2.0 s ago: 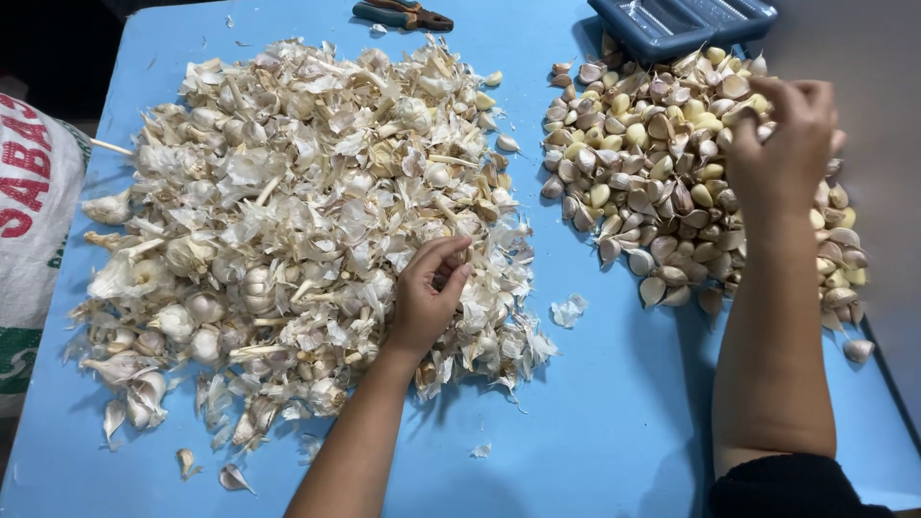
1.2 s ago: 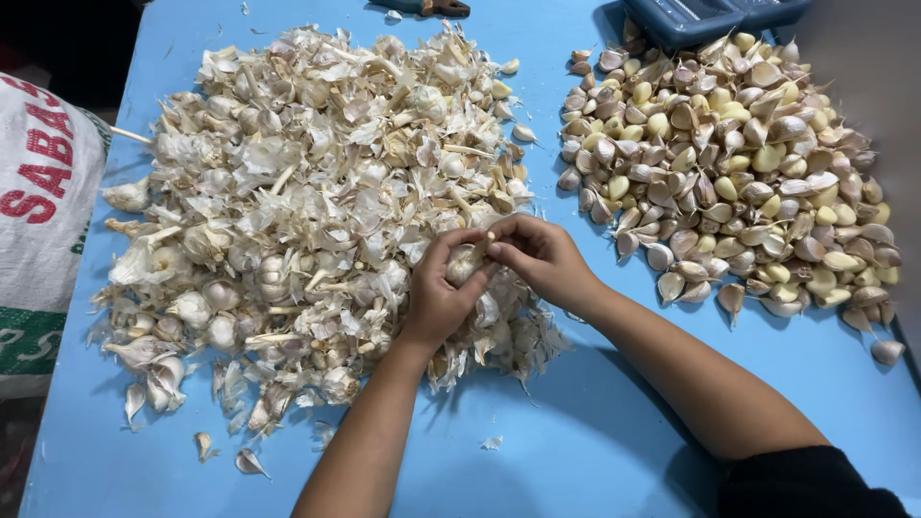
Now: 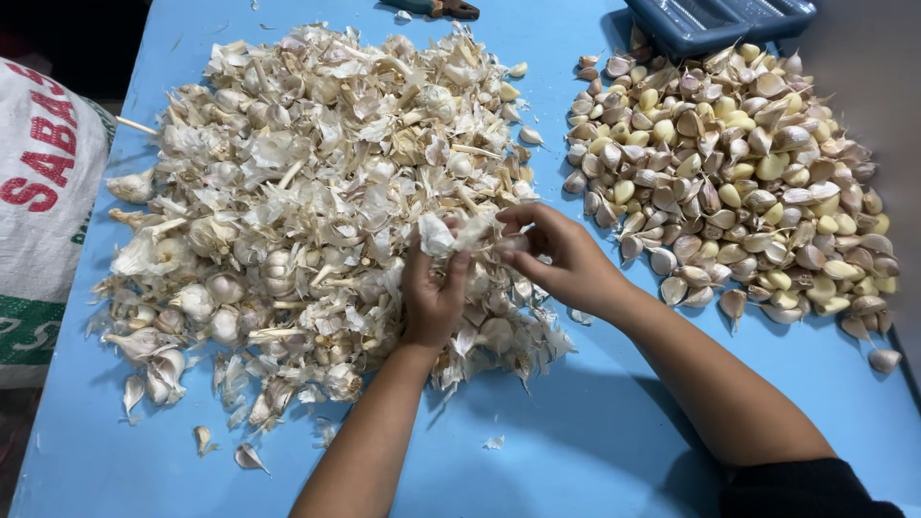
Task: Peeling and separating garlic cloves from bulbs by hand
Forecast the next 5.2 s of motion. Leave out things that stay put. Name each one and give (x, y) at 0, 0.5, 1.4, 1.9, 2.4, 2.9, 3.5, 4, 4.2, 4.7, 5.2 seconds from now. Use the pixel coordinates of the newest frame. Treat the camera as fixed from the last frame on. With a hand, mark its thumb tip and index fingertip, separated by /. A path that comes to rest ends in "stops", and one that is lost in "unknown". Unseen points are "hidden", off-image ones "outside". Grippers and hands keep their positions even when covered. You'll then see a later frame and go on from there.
small garlic bulb piece: (472, 237) (505, 236) (486, 249) stops
left hand: (468, 252)/(460, 234) (456, 257)/(477, 247) (495, 259)/(485, 239) (490, 255)/(482, 241) (506, 271)/(481, 246) (499, 269)/(489, 240) (495, 262)/(481, 236) (497, 264)/(488, 235) stops
right hand: (509, 258)/(501, 222) (509, 244)/(495, 217) (504, 248)/(504, 239) (502, 243)/(500, 243) (508, 247)/(511, 247) (521, 228)/(522, 224) (502, 252)/(501, 238) (500, 250)/(500, 239) (508, 241)/(499, 238) stops

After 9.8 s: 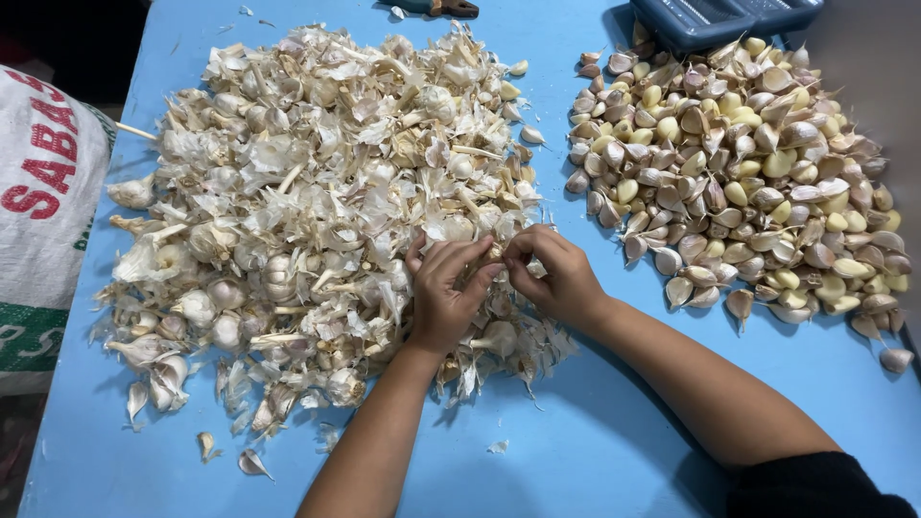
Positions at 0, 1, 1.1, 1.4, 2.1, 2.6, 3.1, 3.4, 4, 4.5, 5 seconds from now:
left hand: (500, 265)/(492, 239) (494, 260)/(489, 242) (494, 259)/(489, 242) (492, 257)/(488, 242) (489, 262)/(486, 241) (499, 266)/(496, 249) (496, 262)/(492, 249) (500, 264)/(495, 249) (491, 263)/(488, 250) (494, 262)/(487, 252) (493, 265)/(486, 265)
right hand: (508, 255)/(508, 259) (503, 251)/(497, 236) (502, 252)/(498, 237) (503, 250)/(487, 235) (508, 246)/(494, 237) (505, 245)/(500, 235) (507, 244)/(503, 245) (514, 240)/(507, 247) (529, 224)/(520, 229) (512, 245)/(505, 239) (508, 248)/(505, 249)

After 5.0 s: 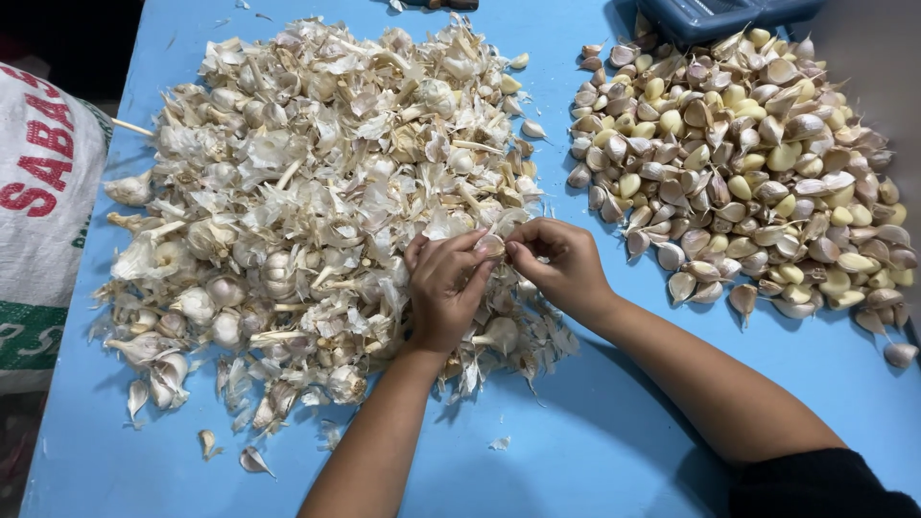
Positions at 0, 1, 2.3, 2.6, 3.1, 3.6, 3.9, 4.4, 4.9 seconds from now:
small garlic bulb piece: (491, 248) (444, 234) (501, 251) (498, 248) stops
left hand: (494, 261)/(487, 261) (445, 246)/(435, 238) (498, 258)/(496, 246) stops
right hand: (510, 244)/(506, 245) (532, 227)/(525, 229) (515, 244)/(501, 237) (515, 246)/(506, 240) (523, 239)/(513, 240) (507, 246)/(503, 246) (513, 238)/(508, 243) (505, 246)/(501, 232) (513, 237)/(505, 242)

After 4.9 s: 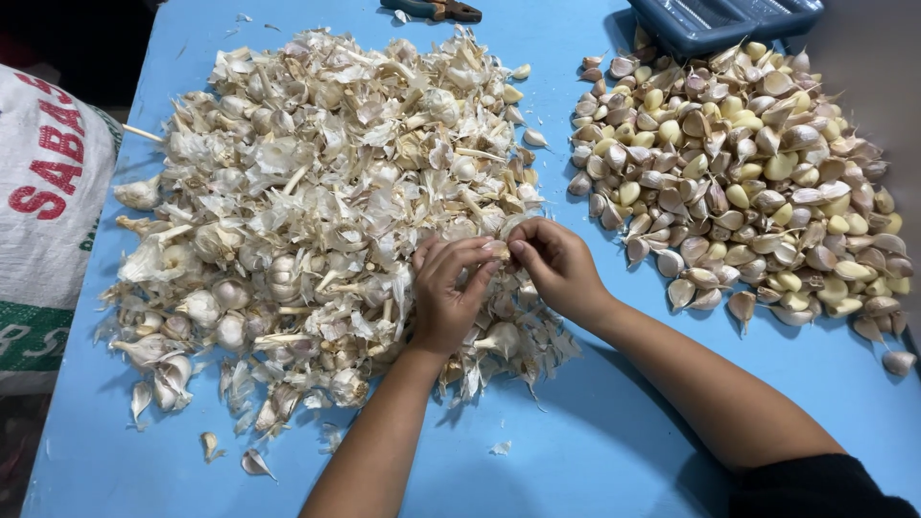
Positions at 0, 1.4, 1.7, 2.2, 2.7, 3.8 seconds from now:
left hand: (499, 263)/(493, 256) (504, 266)/(501, 242) (497, 262)/(498, 236) (505, 270)/(494, 240) (501, 268)/(497, 237) (485, 260)/(487, 239)

